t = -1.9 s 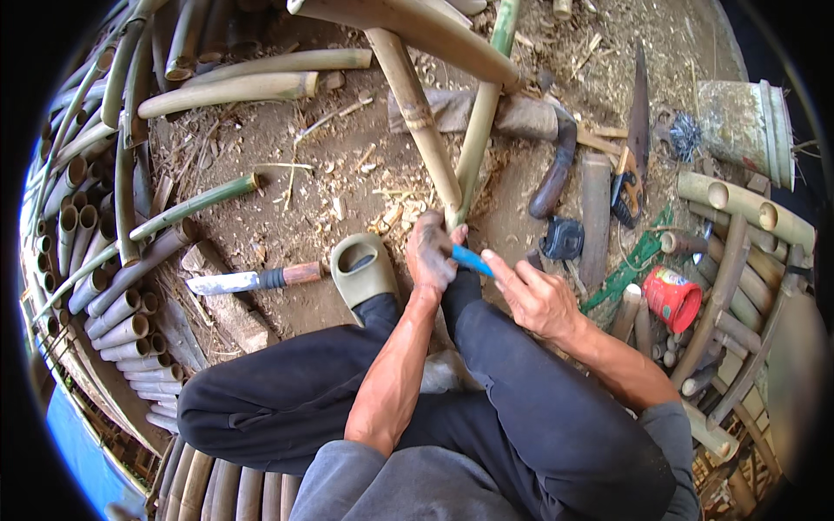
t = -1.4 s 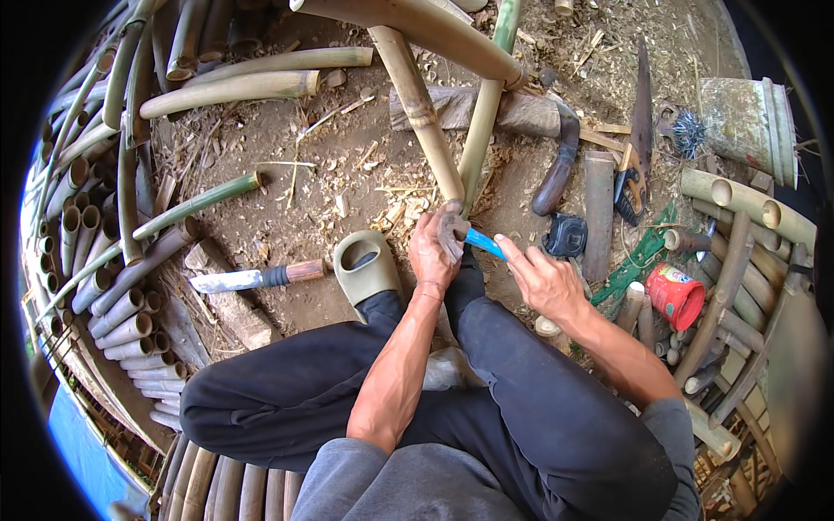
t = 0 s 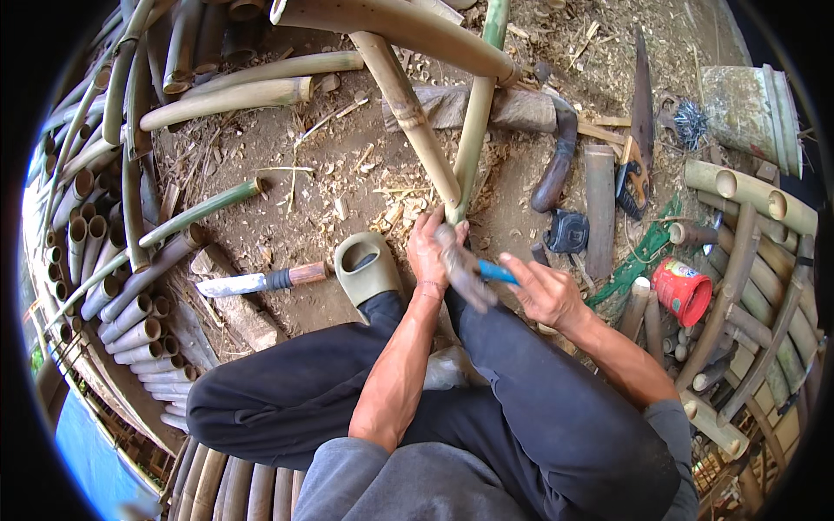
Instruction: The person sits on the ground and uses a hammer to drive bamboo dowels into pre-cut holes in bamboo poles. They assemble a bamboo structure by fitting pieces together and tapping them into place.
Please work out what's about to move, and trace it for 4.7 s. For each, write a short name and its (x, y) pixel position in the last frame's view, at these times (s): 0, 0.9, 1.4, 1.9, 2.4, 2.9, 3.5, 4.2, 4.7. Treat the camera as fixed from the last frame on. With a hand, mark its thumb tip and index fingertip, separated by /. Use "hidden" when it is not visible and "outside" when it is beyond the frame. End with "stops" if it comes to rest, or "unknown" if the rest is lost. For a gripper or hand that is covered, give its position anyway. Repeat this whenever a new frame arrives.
claw hammer with blue handle: (493, 271) (532, 254) (547, 258) (547, 254) (547, 254) (547, 254) (547, 254) (547, 259) (739, 334)
bamboo frame with diagonal brace: (410, 115) (420, 117) (543, 110) (557, 90) (564, 91) (564, 91) (564, 91) (529, 141) (532, 132)
small metal nail: hidden hidden hidden (672, 153) (675, 152) (575, 280) hidden hidden hidden
left hand: (464, 226)/(442, 208) (379, 113)/(335, 84) (609, 67)/(608, 3) (610, 131)/(625, 96) (574, 113)/(566, 102) (578, 285)/(569, 277) (473, 115)/(477, 115) (479, 189)/(472, 182) (472, 189)/(468, 185)
right hand: (511, 281)/(506, 251) (540, 280)/(546, 256) (570, 261)/(583, 240) (684, 159)/(689, 159) (695, 166)/(688, 162) (576, 284)/(564, 282) (546, 280)/(558, 278) (557, 289)/(568, 276) (700, 372)/(697, 346)

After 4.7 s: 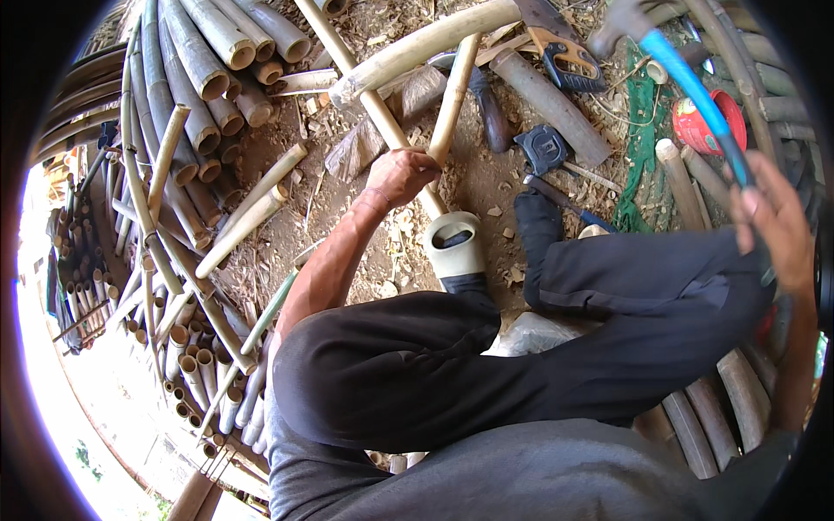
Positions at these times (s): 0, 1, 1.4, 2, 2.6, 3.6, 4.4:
claw hammer with blue handle: (691, 89) (493, 201) (503, 199) (510, 199) (483, 209) (481, 212) (520, 210)
left hand: (437, 176)/(435, 175) (442, 179)/(439, 178) (445, 179)/(442, 177) (443, 168)/(425, 139) (464, 147)/(439, 140) (442, 162)/(445, 119) (440, 159)/(446, 124)
right hand: (747, 194)/(725, 166) (490, 248)/(506, 221) (494, 251)/(511, 221) (498, 253)/(509, 231) (483, 254)/(499, 227) (477, 260)/(486, 243) (486, 261)/(492, 246)

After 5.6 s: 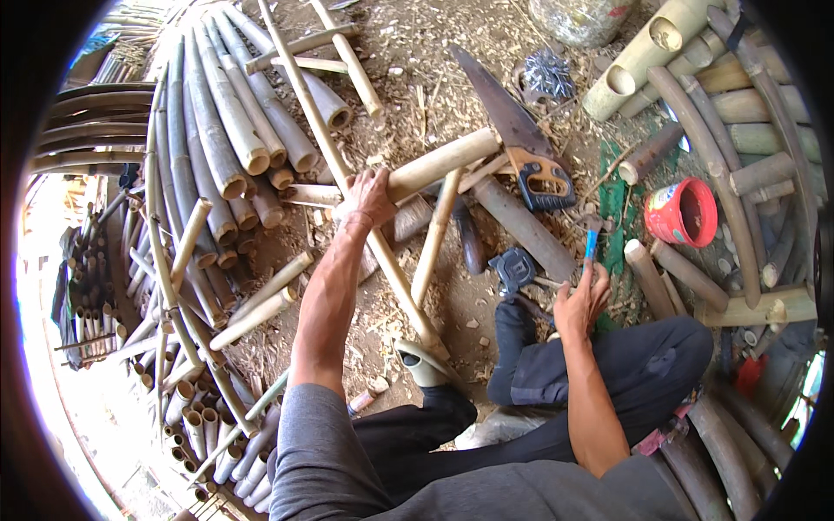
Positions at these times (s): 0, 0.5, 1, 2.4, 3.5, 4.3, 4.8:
claw hammer with blue handle: (590, 246) (594, 255) (594, 255) (594, 255) (594, 255) (608, 242) (525, 231)
bamboo frame with diagonal brace: (424, 172) (390, 179) (387, 279) (425, 254) (424, 247) (408, 250) (407, 249)
small metal nail: hidden hidden hidden (570, 104) (505, 285) hidden hidden
left hand: (389, 207)/(385, 179) (417, 189)/(385, 144) (243, 259)/(229, 253) (361, 296)/(346, 284) (494, 283)/(496, 281) (469, 231)/(462, 225) (475, 237)/(470, 233)
right hand: (570, 282)/(591, 257) (459, 286)/(468, 269) (536, 183)/(514, 177) (583, 74)/(581, 72) (504, 295)/(512, 282) (602, 281)/(596, 269) (549, 270)/(540, 246)

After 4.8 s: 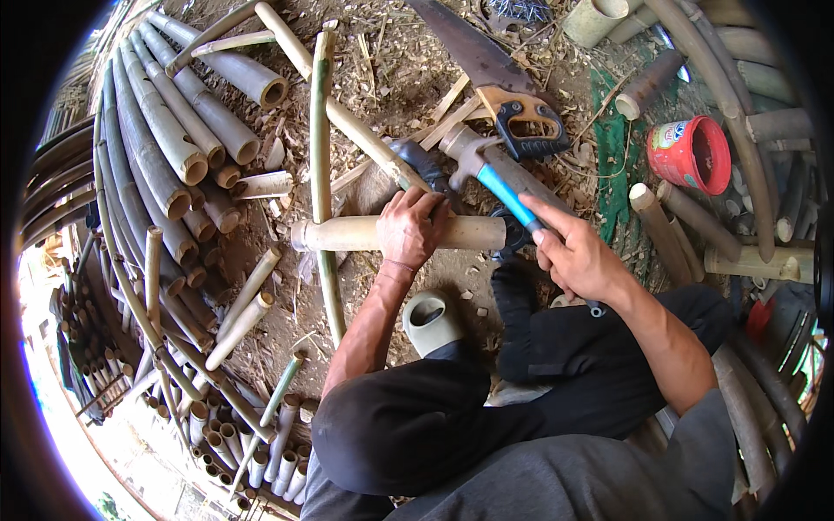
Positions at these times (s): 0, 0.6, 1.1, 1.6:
claw hammer with blue handle: (506, 195) (507, 153) (565, 167) (608, 191)
bamboo frame with diagonal brace: (371, 233) (370, 233) (400, 235) (447, 200)
left hand: (447, 205)/(440, 201) (449, 206)/(443, 203) (424, 252)/(408, 174) (457, 214)/(463, 139)
right hand: (542, 241)/(526, 209) (539, 210)/(522, 173) (594, 214)/(584, 170) (630, 242)/(621, 195)

